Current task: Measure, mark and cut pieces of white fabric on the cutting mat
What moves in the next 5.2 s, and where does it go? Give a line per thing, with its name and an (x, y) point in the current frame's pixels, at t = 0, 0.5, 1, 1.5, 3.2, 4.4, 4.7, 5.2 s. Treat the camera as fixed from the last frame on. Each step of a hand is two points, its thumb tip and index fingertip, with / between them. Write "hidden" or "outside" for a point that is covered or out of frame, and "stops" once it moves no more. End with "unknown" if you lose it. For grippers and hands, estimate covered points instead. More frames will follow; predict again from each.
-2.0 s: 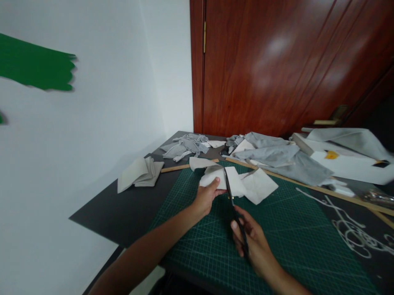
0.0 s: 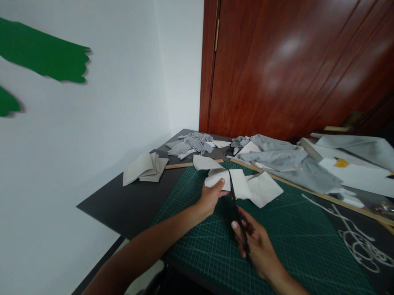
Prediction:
black scissors: (237, 211) (233, 208) (236, 209) (238, 209) (238, 209) (238, 214) (240, 215) (321, 194)
white fabric strip: (214, 175) (203, 164) (207, 166) (213, 167) hidden (230, 188) (234, 189) (235, 190)
large white fabric remnant: (257, 187) (252, 187) (252, 187) (254, 186) (392, 240) stops
left hand: (226, 179)/(222, 176) (209, 163)/(204, 161) (214, 166)/(209, 164) (216, 171)/(217, 165) unknown
right hand: (233, 220)/(232, 206) (230, 226)/(231, 208) (252, 232)/(236, 216) (243, 210)/(238, 197) (257, 198)/(252, 188) (237, 227)/(247, 221) (238, 220)/(247, 220) (313, 194)/(318, 204)

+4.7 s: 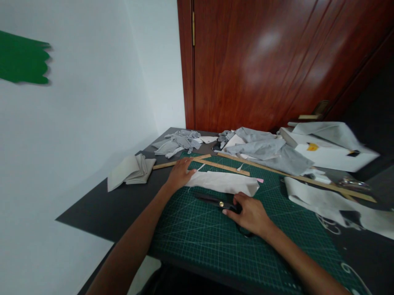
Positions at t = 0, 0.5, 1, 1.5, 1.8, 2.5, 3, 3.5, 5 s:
black scissors: (227, 206) (296, 177) (293, 183) (291, 190) stops
white fabric strip: (222, 182) (222, 183) (223, 183) (215, 181) (216, 196) (235, 231) (232, 198) (231, 199) (236, 203)
left hand: (194, 170)/(193, 159) (199, 174)/(196, 179) (200, 175)/(201, 177) (188, 167)/(184, 165) (207, 181)/(212, 177) (218, 201)/(221, 189) (220, 199)/(222, 194) (206, 186)/(201, 181) (202, 183)/(199, 178)
right hand: (226, 210)/(234, 209) (289, 178)/(295, 186) (289, 184)/(299, 195) (223, 214)/(220, 195) (231, 209)/(237, 213) (219, 226)/(218, 199) (241, 208)/(232, 195) (236, 220)/(237, 209) (244, 177)/(241, 172)

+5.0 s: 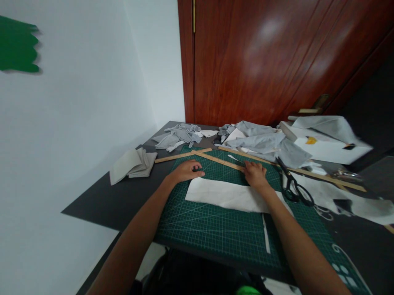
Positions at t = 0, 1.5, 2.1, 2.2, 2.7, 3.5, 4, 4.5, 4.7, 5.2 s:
white fabric strip: (235, 196) (235, 196) (236, 195) (237, 196) (238, 197) (253, 197) stops
wooden ruler: (222, 161) (227, 199) (228, 202) (228, 202) (222, 203) stops
wooden ruler: (183, 155) (183, 155) (183, 155) (183, 155) (183, 155) (183, 155) (186, 155) (185, 160) (188, 162) (210, 163)
left hand: (204, 176)/(201, 171) (215, 184)/(216, 179) (196, 183)/(196, 182) (194, 182)/(193, 180) (193, 182)/(194, 180) (220, 191)/(216, 180) (194, 159)/(185, 148) (185, 161)/(184, 161) (187, 163)/(185, 161) (205, 163)/(209, 163)
right hand: (244, 170)/(242, 165) (257, 194)/(262, 199) (231, 204)/(230, 203) (233, 204)/(232, 203) (221, 204)/(225, 205) (222, 202)/(227, 202) (221, 202)/(226, 202) (220, 201)/(227, 203) (221, 201)/(227, 202) (223, 200)/(225, 200)

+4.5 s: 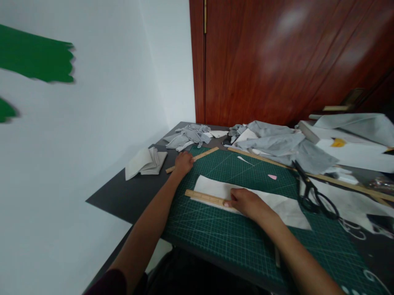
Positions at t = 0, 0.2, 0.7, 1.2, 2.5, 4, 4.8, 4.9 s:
wooden ruler: (226, 203) (226, 203) (228, 204) (230, 203) (232, 208) (230, 207) (230, 217) (231, 218)
wooden ruler: (193, 159) (196, 161) (216, 163) (237, 195) (242, 191) (230, 196) stops
left hand: (193, 160)/(192, 160) (195, 162)/(194, 161) (212, 163)/(216, 164) (233, 191)/(233, 193) (231, 190)/(235, 192) (226, 209)/(228, 209) (221, 219)/(225, 217) (221, 219)/(225, 217)
right hand: (227, 202)/(234, 205) (227, 203)/(234, 205) (229, 202)/(232, 202) (227, 202)/(223, 201) (234, 204)/(230, 206) (244, 212)/(240, 209) (242, 223)/(241, 219) (242, 222)/(242, 220)

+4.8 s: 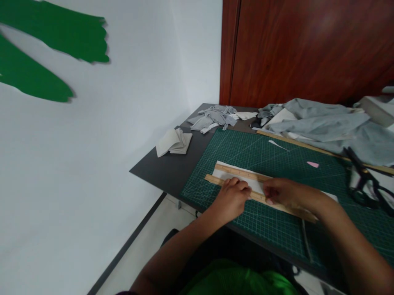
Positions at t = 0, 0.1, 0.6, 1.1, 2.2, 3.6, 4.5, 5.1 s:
wooden ruler: (257, 197) (258, 197) (259, 199) (266, 202) (260, 200) stops
wooden ruler: (256, 177) (256, 177) (256, 177) (256, 177) (263, 180) stops
left hand: (247, 197)/(252, 196) (248, 197)/(252, 196) (251, 199)/(252, 199) (258, 205)/(253, 188) (256, 202)/(251, 188) (255, 202)/(250, 188) (257, 204)/(247, 181) (259, 208)/(248, 179)
right hand: (269, 203)/(269, 200) (269, 203)/(269, 200) (273, 206)/(274, 203) (281, 210)/(282, 204) (264, 181)/(267, 185) (264, 184)/(269, 186) (263, 184)/(269, 185) (260, 184)/(269, 186)

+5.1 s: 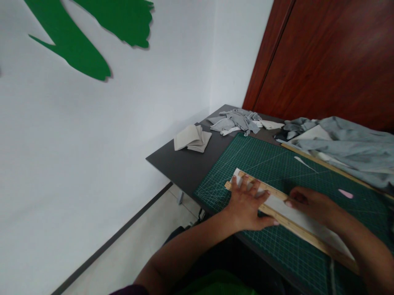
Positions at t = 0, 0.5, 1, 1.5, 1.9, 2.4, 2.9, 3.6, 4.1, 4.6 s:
wooden ruler: (287, 199) (286, 198) (283, 197) (287, 196) (285, 194) (282, 194) stops
right hand: (282, 200)/(290, 204) (285, 201)/(290, 205) (279, 197)/(277, 195) (299, 206)/(300, 204) (324, 218)/(323, 214) (336, 227)/(330, 219) (311, 209)/(320, 215) (310, 213)/(321, 218) (293, 204)/(296, 208) (295, 206)/(298, 207)

